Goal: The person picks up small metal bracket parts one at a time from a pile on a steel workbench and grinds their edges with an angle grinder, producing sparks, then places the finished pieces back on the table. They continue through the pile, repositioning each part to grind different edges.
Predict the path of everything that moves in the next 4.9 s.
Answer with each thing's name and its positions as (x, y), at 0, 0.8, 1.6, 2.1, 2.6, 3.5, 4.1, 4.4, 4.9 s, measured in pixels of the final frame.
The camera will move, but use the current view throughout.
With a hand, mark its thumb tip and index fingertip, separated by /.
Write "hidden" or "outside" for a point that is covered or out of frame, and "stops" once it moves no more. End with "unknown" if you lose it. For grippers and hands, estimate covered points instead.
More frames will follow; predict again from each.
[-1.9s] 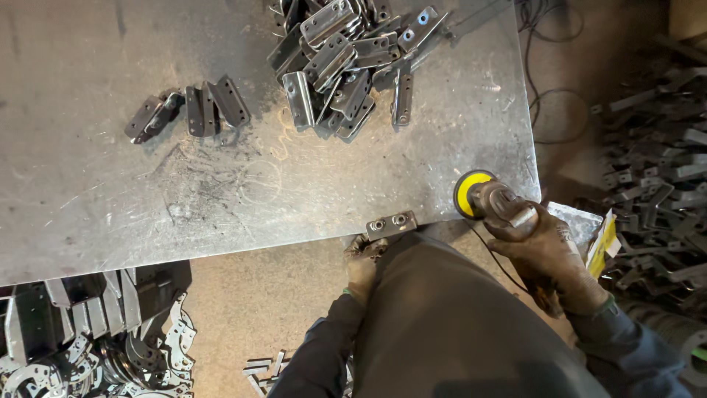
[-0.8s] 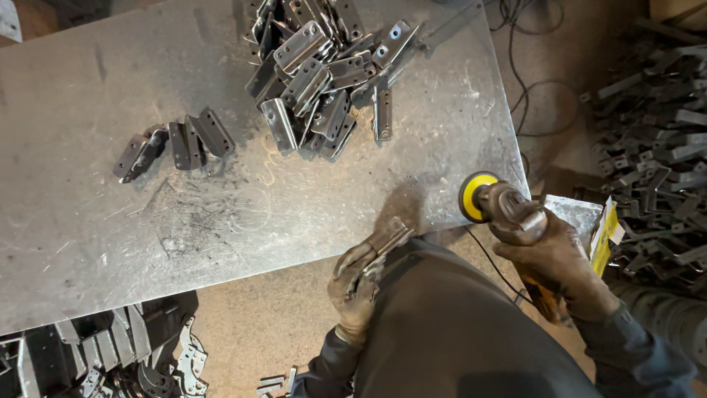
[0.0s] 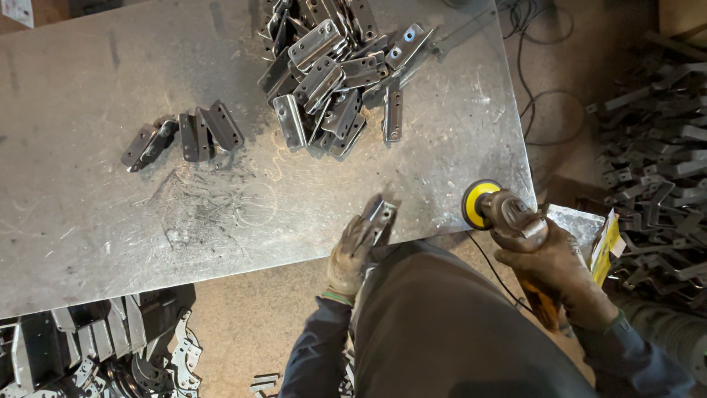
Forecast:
angle grinder with yellow disc: (515, 223) (495, 215) (481, 215) (460, 220) (440, 227) (450, 216) (439, 223) (458, 209) (467, 211)
metal angle bracket with holes: (380, 220) (379, 221) (384, 217) (394, 223) (388, 239) (390, 234) (389, 238) (396, 230) (402, 228)
left hand: (372, 248)/(375, 229) (365, 237)/(359, 223) (366, 231)/(362, 214) (375, 230)/(372, 223) (383, 242)/(380, 227) (373, 244)/(370, 227) (377, 248)/(373, 232) (376, 244)/(373, 227) (387, 241)/(380, 224)
right hand: (499, 255)/(511, 225) (480, 248)/(489, 216) (471, 249)/(478, 214) (454, 255)/(454, 218) (442, 264)/(430, 223) (451, 247)/(446, 213) (436, 256)/(442, 208) (451, 241)/(461, 198) (462, 245)/(470, 206)

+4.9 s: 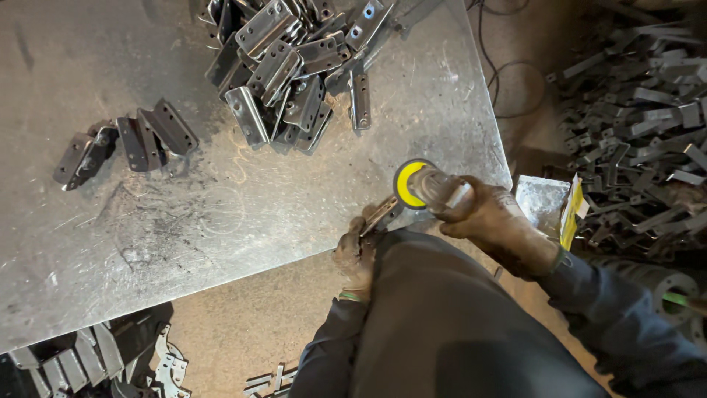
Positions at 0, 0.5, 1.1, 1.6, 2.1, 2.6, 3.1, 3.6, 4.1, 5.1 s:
angle grinder with yellow disc: (445, 196) (427, 206) (438, 203) (432, 209) (435, 213) (452, 205) (419, 209) (430, 205) (446, 188) (420, 195)
right hand: (444, 231)/(448, 190) (434, 243)/(437, 189) (436, 235)/(443, 185) (436, 246)/(435, 200) (437, 248)/(437, 218) (452, 243)/(458, 194) (426, 243)/(429, 192) (434, 240)/(438, 189) (445, 223)/(448, 174) (425, 228)/(433, 175)

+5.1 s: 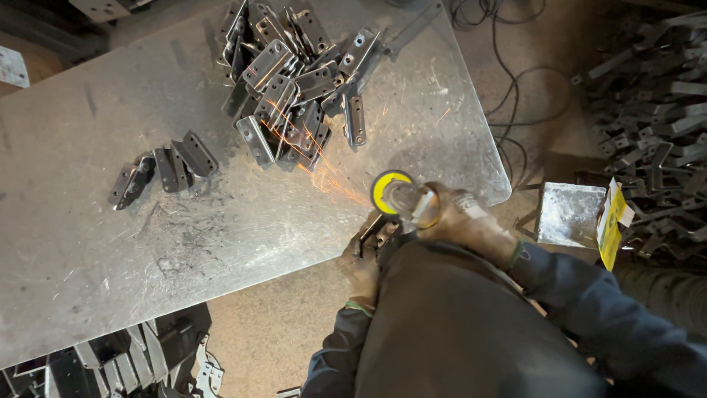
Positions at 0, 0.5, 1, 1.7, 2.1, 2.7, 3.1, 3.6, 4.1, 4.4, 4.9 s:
angle grinder with yellow disc: (413, 203) (404, 213) (441, 185) (395, 210) (430, 186) (427, 189) (406, 197) (449, 181) (468, 189) (476, 186) (470, 171)
metal angle bracket with holes: (379, 231) (375, 235) (381, 221) (369, 233) (381, 224) (379, 221) (377, 227) (378, 218) (373, 221) (380, 214) (381, 216)
left hand: (370, 240)/(369, 234) (368, 236)/(367, 223) (368, 233)/(365, 220) (369, 235)/(367, 226) (371, 235)/(373, 233) (368, 229)/(364, 216) (367, 234)/(366, 225) (367, 231)/(362, 220) (361, 231)/(354, 228) (393, 241)/(379, 234) (440, 259)/(444, 241)
right hand: (418, 235)/(426, 184) (414, 244)/(412, 201) (437, 216)/(444, 183) (405, 232)/(402, 200) (430, 223)/(442, 169) (431, 223)/(439, 174) (409, 229)/(412, 174) (449, 214)/(451, 181) (458, 223)/(461, 185) (464, 219)/(461, 189) (458, 201)/(448, 173)

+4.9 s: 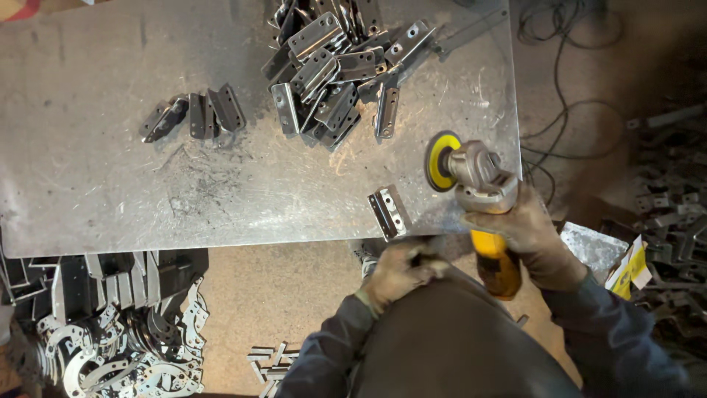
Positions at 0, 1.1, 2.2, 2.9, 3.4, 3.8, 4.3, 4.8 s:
angle grinder with yellow disc: (485, 192) (491, 189) (510, 254) (470, 253) (467, 260) (474, 256) (460, 255) (486, 254)
metal angle bracket with holes: (389, 212) (389, 212) (401, 229) (397, 234) (396, 223) (389, 226) (389, 222) (382, 241)
left hand: (433, 270)/(442, 253) (483, 285)/(486, 230) (401, 224)/(394, 217) (387, 243)/(394, 221) (380, 239)/(381, 215) (374, 238)/(373, 213) (380, 228)/(374, 219) (376, 232)/(384, 223)
right hand: (465, 218)/(463, 189) (471, 215)/(468, 186) (478, 276)/(497, 235) (453, 289)/(459, 239) (449, 292)/(461, 250) (452, 289)/(459, 244) (442, 285)/(453, 242) (461, 283)/(468, 245)

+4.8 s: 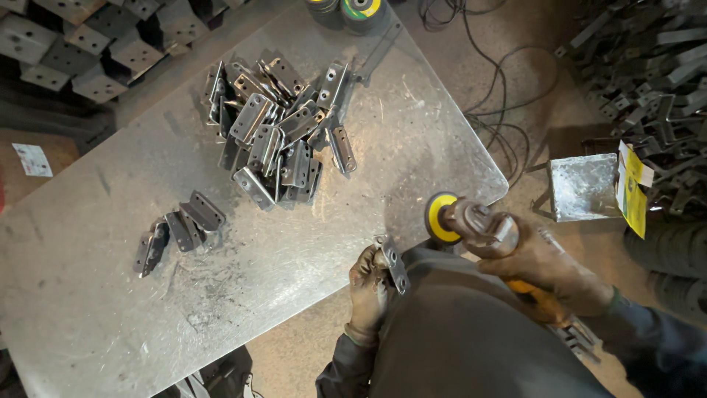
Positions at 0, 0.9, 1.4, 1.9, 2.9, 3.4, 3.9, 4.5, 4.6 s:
angle grinder with yellow disc: (487, 232) (496, 223) (490, 225) (434, 229) (489, 228) (468, 242) (474, 231) (478, 238) (480, 237)
metal angle bracket with holes: (392, 264) (376, 252) (382, 247) (389, 247) (376, 240) (400, 253) (404, 247) (395, 240) (382, 242)
left hand: (383, 259)/(387, 246) (379, 259)/(361, 236) (375, 251)/(365, 234) (387, 256)/(378, 231) (369, 248)/(361, 235) (399, 250)/(396, 240) (389, 261)/(386, 237) (381, 253)/(369, 230) (375, 248)/(357, 227)
right hand: (479, 269)/(468, 231) (486, 258)/(477, 221) (485, 262)/(477, 223) (432, 262)/(435, 202) (481, 262)/(491, 220) (470, 279)/(466, 225) (472, 270)/(461, 233) (478, 276)/(468, 232) (476, 274)/(466, 229)

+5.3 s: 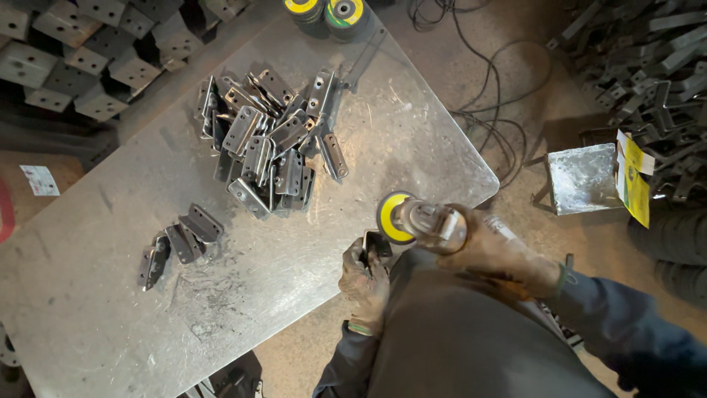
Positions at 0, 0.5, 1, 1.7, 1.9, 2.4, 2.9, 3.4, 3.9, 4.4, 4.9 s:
angle grinder with yellow disc: (436, 226) (443, 240) (469, 225) (475, 218) (471, 218) (477, 211) (417, 224) (446, 221) (444, 223) (438, 230) (456, 225)
metal angle bracket with holes: (376, 248) (352, 240) (360, 260) (354, 248) (348, 230) (372, 240) (390, 252) (384, 249) (382, 254) (379, 258) (383, 252)
left hand: (371, 251)/(358, 241) (343, 243)/(333, 240) (367, 260)/(368, 249) (334, 246)/(360, 246) (350, 240)/(340, 234) (369, 239)/(369, 229) (383, 249)/(381, 236) (381, 254)/(382, 243) (378, 257)/(378, 244) (384, 258)/(375, 239) (378, 262)/(370, 247)
right hand: (443, 264)/(439, 213) (446, 277)/(435, 232) (463, 260)/(465, 220) (467, 255)/(461, 224) (465, 255)/(458, 223) (470, 249)/(472, 213) (422, 251)/(422, 197) (443, 251)/(454, 195) (445, 259)/(445, 206) (444, 270)/(437, 215) (458, 264)/(452, 218)

